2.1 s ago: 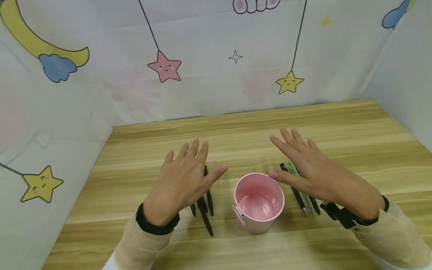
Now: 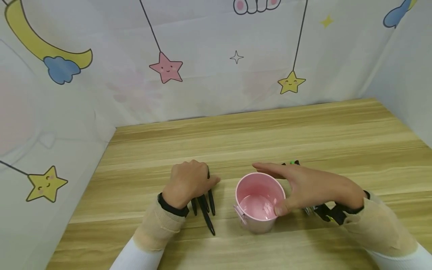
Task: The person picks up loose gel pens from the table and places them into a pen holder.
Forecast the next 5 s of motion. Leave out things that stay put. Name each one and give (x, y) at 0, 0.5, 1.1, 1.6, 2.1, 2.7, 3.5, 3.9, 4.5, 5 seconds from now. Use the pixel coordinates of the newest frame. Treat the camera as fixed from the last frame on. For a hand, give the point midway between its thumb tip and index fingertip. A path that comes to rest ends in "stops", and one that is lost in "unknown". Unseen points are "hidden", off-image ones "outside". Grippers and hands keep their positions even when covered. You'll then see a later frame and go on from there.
black gel pen: (211, 192) (211, 192) (211, 192) (212, 187) (215, 179) (217, 171) (219, 162) (219, 158) stops
left hand: (206, 182) (205, 182) (204, 180) (204, 179) (209, 171) (213, 165) (215, 158) (215, 154) stops
right hand: (258, 186) (257, 199) (253, 202) (255, 201) (256, 200) (255, 200) (255, 201) (255, 201) (254, 201) (252, 202)

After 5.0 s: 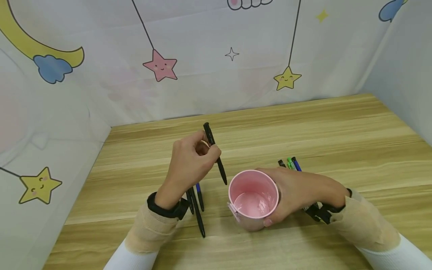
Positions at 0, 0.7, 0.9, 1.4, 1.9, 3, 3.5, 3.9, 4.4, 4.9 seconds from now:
black gel pen: (216, 154) (212, 151) (212, 152) (220, 154) (222, 156) (234, 169) (252, 192) stops
left hand: (211, 150) (207, 146) (206, 147) (215, 147) (218, 150) (227, 166) stops

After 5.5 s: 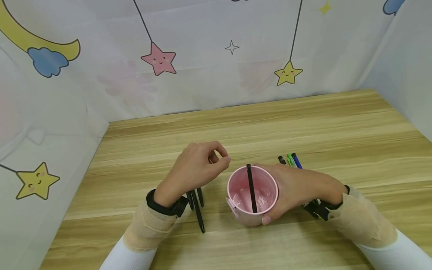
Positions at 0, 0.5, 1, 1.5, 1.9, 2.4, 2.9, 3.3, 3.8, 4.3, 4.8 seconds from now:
blue gel pen with black grip: (199, 191) (199, 191) (199, 191) (199, 191) (199, 191) (199, 191) (199, 191) (199, 191) (199, 191) (203, 183) (207, 180)
left hand: (224, 160) (223, 160) (218, 158) (217, 158) (213, 157) (209, 159) (204, 162) (202, 165) (198, 169) (201, 168) (207, 162)

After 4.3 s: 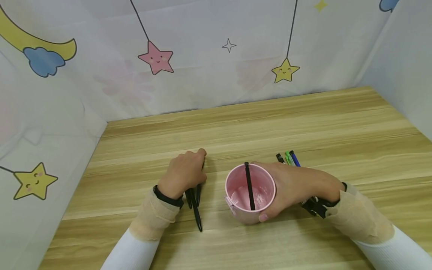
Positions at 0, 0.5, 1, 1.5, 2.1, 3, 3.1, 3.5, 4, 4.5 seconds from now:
blue gel pen with black grip: (200, 181) (204, 178) (208, 176) (210, 170) (211, 164) (213, 161) stops
left hand: (199, 167) (205, 160) (210, 158) (211, 153) (212, 148) (213, 143) (213, 143) (212, 142) stops

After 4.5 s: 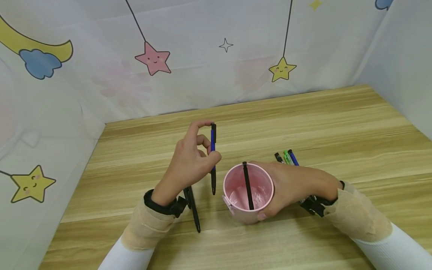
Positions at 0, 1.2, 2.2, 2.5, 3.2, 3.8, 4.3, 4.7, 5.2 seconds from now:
blue gel pen with black grip: (213, 159) (218, 155) (228, 157) (231, 161) (238, 167) (240, 168) (243, 187) stops
left hand: (212, 139) (211, 132) (221, 140) (225, 145) (233, 153) (239, 160) (236, 164) (231, 169) (234, 161)

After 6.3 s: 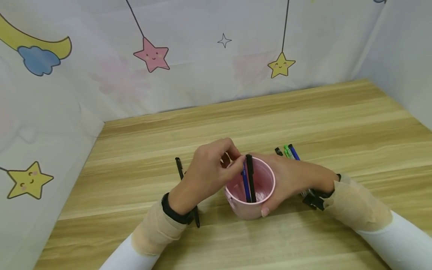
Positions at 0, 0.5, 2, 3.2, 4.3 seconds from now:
left hand: (236, 159) (234, 157) (223, 149) (212, 154) (200, 164)

